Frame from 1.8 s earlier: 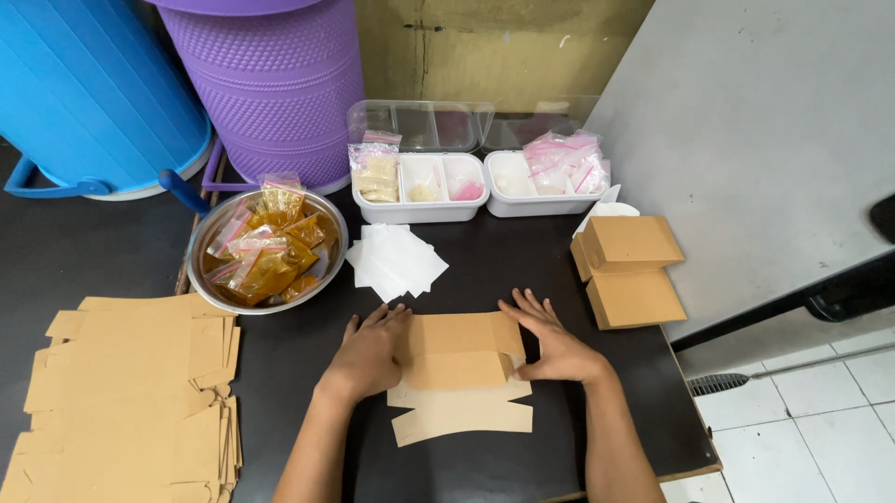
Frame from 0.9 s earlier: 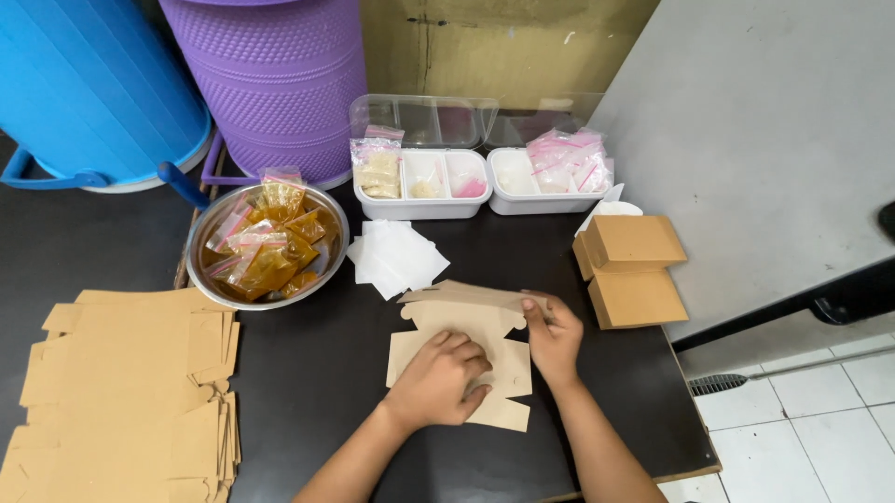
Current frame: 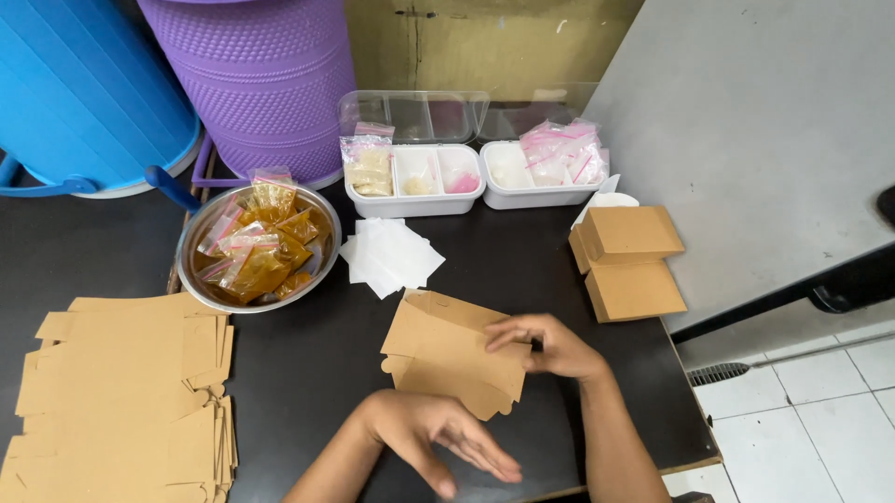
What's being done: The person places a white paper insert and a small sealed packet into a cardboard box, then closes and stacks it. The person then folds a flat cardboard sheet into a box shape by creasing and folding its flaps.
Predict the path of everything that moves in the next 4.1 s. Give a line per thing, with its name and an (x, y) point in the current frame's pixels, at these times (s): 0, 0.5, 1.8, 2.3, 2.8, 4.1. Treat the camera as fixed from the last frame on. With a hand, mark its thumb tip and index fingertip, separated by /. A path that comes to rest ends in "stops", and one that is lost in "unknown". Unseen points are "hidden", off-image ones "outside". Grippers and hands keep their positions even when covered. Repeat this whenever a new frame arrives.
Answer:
left hand: (444, 499)/(514, 469) (463, 362)/(460, 332) (450, 348)/(437, 308) (467, 356)/(463, 308) (436, 346)/(415, 305) (443, 351)/(433, 303)
right hand: (521, 368)/(486, 332) (477, 341)/(468, 327) (476, 348)/(476, 309) (467, 343)/(456, 307) (457, 344)/(459, 308) (525, 298)/(520, 281)

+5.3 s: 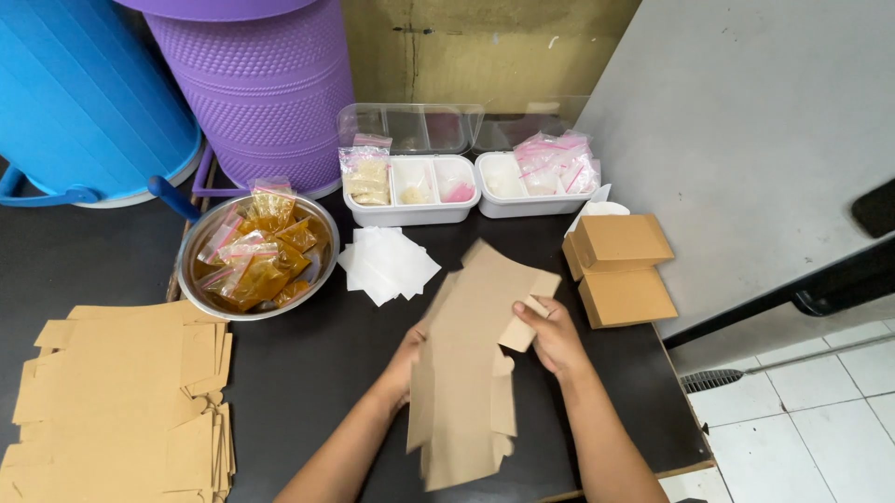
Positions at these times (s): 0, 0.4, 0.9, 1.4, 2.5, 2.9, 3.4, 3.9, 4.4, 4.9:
flat die-cut cardboard box sheet: (468, 366) (458, 390) (464, 399) (465, 402) (462, 399) (460, 397) (459, 396) (450, 399) (447, 408) (447, 412)
left hand: (457, 326)/(466, 315) (423, 314)/(419, 312) (411, 323)/(429, 322) (457, 352)/(445, 314) (459, 355)/(458, 310) (424, 343)/(405, 313) (418, 328)/(409, 286) (454, 330)/(451, 297) (444, 314)/(438, 319) (454, 325)/(445, 328)
right hand: (519, 304)/(519, 303) (496, 333)/(499, 316) (509, 318)/(497, 310) (476, 336)/(470, 323) (463, 343)/(450, 310) (454, 343)/(452, 312) (493, 324)/(484, 286) (480, 317)/(486, 284) (493, 299)/(472, 319) (467, 326)/(464, 325)

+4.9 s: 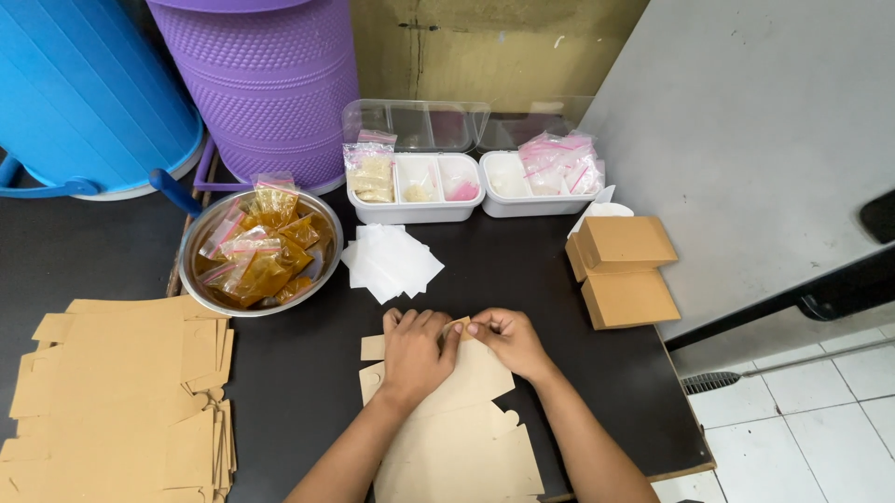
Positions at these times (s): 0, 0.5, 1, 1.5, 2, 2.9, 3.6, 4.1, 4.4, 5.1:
flat die-cut cardboard box sheet: (450, 414) (452, 415) (455, 421) (455, 418) (481, 419) (457, 401) (432, 404) (432, 398) (431, 397) (453, 340)
left hand: (459, 326)/(449, 330) (449, 319)/(444, 331) (460, 327)/(452, 336) (444, 317)/(438, 328) (439, 311)/(442, 336) (428, 302)/(422, 309) (416, 297)/(413, 312) (409, 296)/(407, 312) (403, 295)/(401, 310) (425, 294)/(416, 290)
right hand: (470, 327)/(468, 327) (473, 333)/(474, 335) (478, 321)/(479, 330) (501, 308)/(483, 306) (520, 345)/(494, 342) (476, 318)/(480, 327) (465, 343)/(467, 347) (463, 352)/(470, 359) (462, 354)/(468, 359) (498, 310)/(501, 319)

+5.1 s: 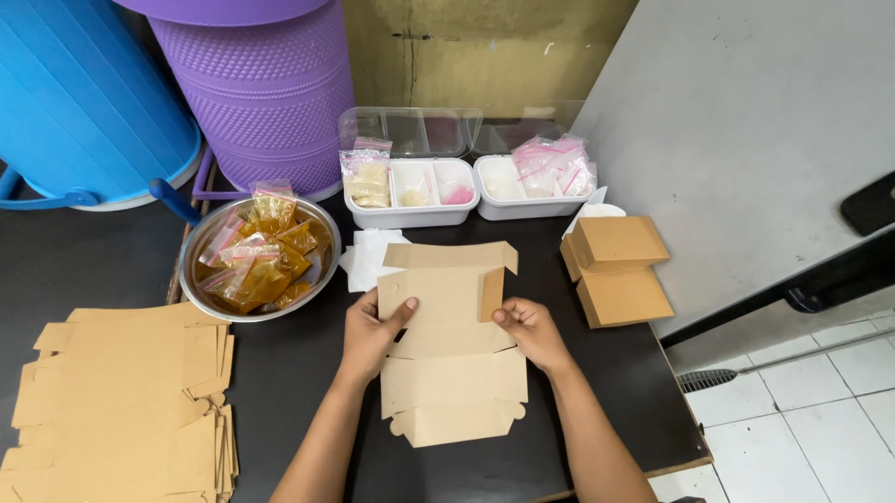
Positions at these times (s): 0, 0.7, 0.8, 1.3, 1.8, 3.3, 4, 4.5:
flat die-cut cardboard box sheet: (450, 341) (456, 328) (457, 328) (456, 330) (454, 334) (440, 311) (434, 305) (425, 293)
left hand: (422, 295)/(413, 292) (426, 301)/(421, 296) (426, 300)/(422, 295) (431, 304)/(425, 298) (431, 301)/(424, 300) (415, 286)/(410, 287) (407, 281)/(402, 287) (395, 272)/(391, 279)
right hand: (494, 311)/(497, 320) (534, 292)/(502, 290) (515, 316)/(500, 304) (490, 315)/(499, 324) (486, 333)/(497, 336) (483, 325)/(489, 329) (491, 334)/(491, 333) (487, 335)/(487, 332)

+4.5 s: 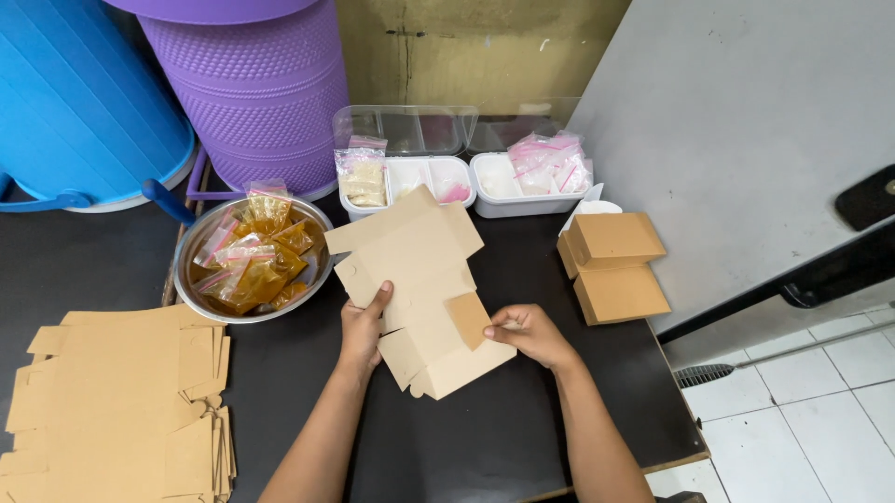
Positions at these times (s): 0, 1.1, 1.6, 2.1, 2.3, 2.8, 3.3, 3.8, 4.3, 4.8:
flat die-cut cardboard box sheet: (422, 292) (409, 281) (403, 281) (447, 377) (450, 418) (446, 319) (441, 266) (430, 264) (409, 265) (422, 265)
left hand: (392, 272)/(387, 278) (381, 272)/(377, 275) (374, 270)/(370, 275) (436, 343)/(438, 334) (449, 382)/(451, 379) (388, 309)/(422, 327) (483, 377)/(450, 293) (467, 340)/(460, 308) (439, 311)/(433, 290) (456, 311)/(461, 308)
right hand: (484, 334)/(485, 330) (493, 320)/(495, 329) (499, 314)/(499, 329) (558, 272)/(507, 286) (511, 336)/(489, 322) (529, 296)/(522, 280) (493, 313)/(489, 304) (478, 312)/(480, 319) (479, 330)/(472, 307) (480, 309)/(478, 313)

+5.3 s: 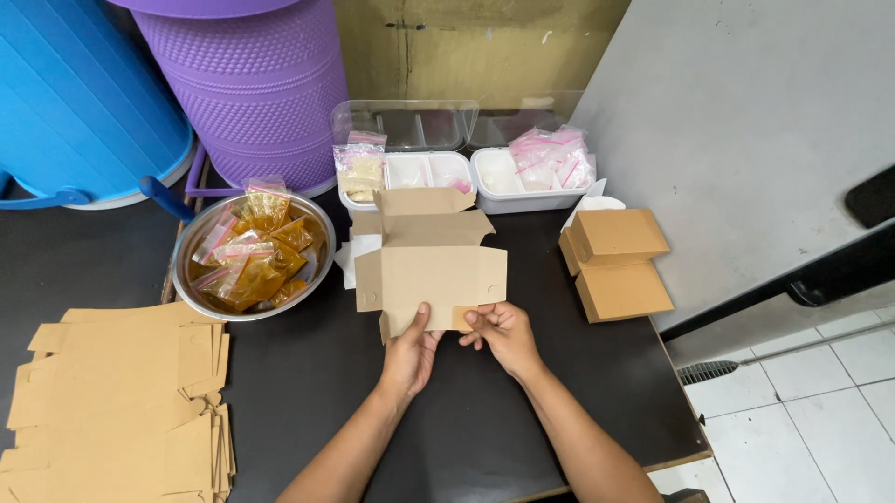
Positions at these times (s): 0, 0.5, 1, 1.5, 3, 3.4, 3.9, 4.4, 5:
flat die-cut cardboard box sheet: (431, 261) (431, 260) (467, 291) (455, 295) (443, 305) (464, 322) (458, 318) (458, 323) (453, 336)
left hand: (426, 302)/(417, 284) (422, 300)/(413, 280) (485, 334)/(458, 314) (410, 338)/(417, 280) (419, 301)/(414, 290) (442, 313)/(439, 303) (429, 302)/(428, 296) (427, 304)/(422, 293) (416, 298)/(413, 294)
right hand: (467, 314)/(467, 313) (497, 306)/(492, 291) (521, 282)/(511, 286) (503, 296)/(503, 302) (507, 306)/(499, 300) (499, 299)/(499, 300) (491, 317)/(500, 323) (492, 322)/(499, 323) (503, 320)/(501, 312)

